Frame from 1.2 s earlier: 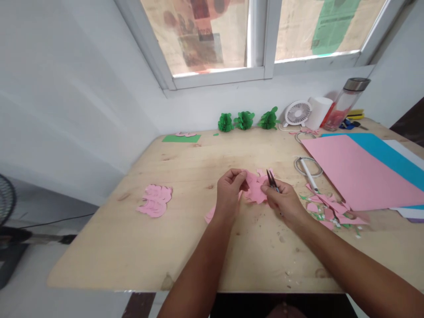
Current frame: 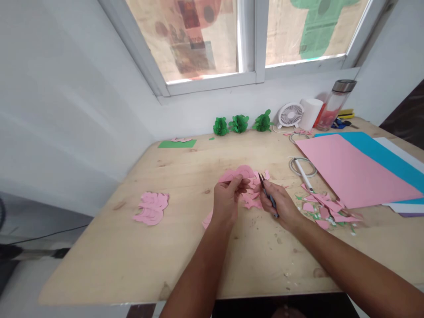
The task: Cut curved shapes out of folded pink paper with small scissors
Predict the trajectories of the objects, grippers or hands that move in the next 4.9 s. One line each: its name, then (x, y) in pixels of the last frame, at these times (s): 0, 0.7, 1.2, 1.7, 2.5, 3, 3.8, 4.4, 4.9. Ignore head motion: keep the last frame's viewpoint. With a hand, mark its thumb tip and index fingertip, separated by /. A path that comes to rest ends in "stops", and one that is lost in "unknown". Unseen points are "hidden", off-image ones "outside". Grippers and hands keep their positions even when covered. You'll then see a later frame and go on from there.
folded pink paper cutout with curved edges: (242, 176) (245, 177) (249, 178) (255, 180) (253, 177) stops
left hand: (243, 176)/(245, 182) (249, 178)/(250, 182) (252, 179)/(254, 187) (259, 184)/(258, 189) (255, 181)/(255, 187) stops
right hand: (264, 182)/(258, 193) (260, 185)/(255, 199) (260, 185)/(256, 198) (264, 181)/(267, 200) (262, 183)/(260, 198) stops

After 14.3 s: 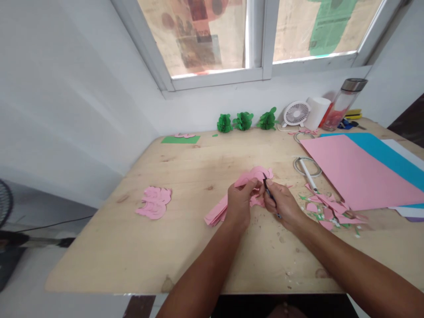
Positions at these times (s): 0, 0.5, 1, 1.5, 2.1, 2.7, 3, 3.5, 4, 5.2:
left hand: (258, 179)/(260, 186) (259, 180)/(261, 186) (259, 179)/(261, 186) (259, 179)/(261, 185) (262, 179)/(264, 188) (262, 179)/(261, 192) stops

